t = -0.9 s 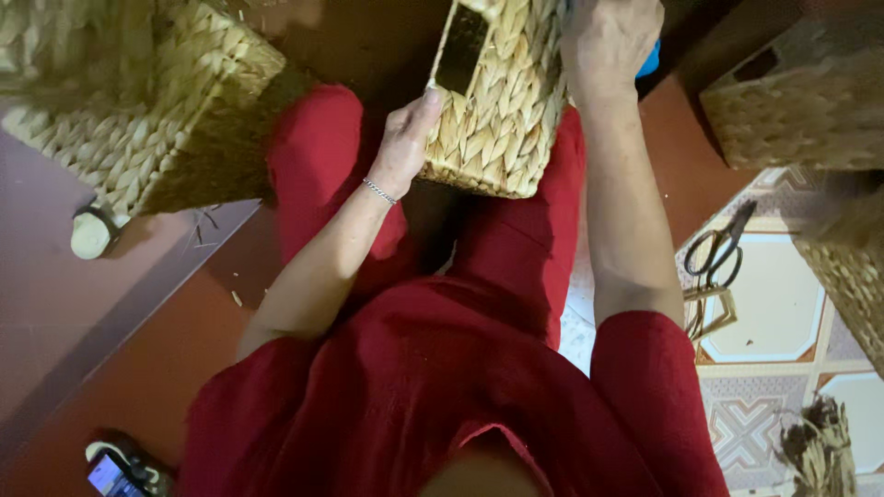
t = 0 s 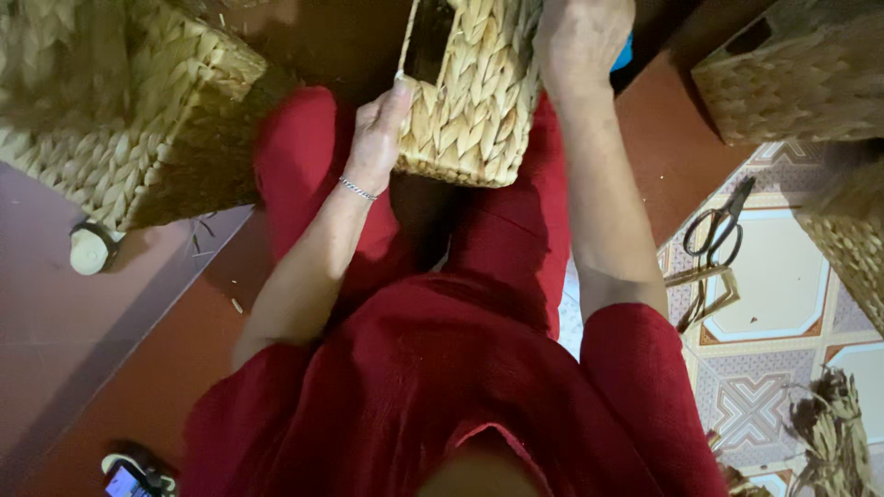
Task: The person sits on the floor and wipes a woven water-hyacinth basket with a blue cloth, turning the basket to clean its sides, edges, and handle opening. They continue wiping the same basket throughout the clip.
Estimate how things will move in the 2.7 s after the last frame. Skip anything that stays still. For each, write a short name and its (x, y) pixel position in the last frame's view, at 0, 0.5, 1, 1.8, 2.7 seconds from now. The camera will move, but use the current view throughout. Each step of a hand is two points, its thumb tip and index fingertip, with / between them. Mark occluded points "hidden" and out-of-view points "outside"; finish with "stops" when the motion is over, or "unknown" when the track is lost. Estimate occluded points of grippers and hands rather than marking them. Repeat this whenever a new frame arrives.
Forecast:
blue cloth: (623, 51) (505, 143) (579, 31) (610, 40) (559, 159)
left hand: (401, 89)/(429, 101) (403, 91)/(422, 103) (404, 92)/(424, 101) (400, 84)/(418, 88) (403, 2)/(426, 21)
right hand: (567, 17)/outside (523, 191)/(513, 146) (547, 45)/outside (546, 6)/outside (572, 174)/(584, 142)

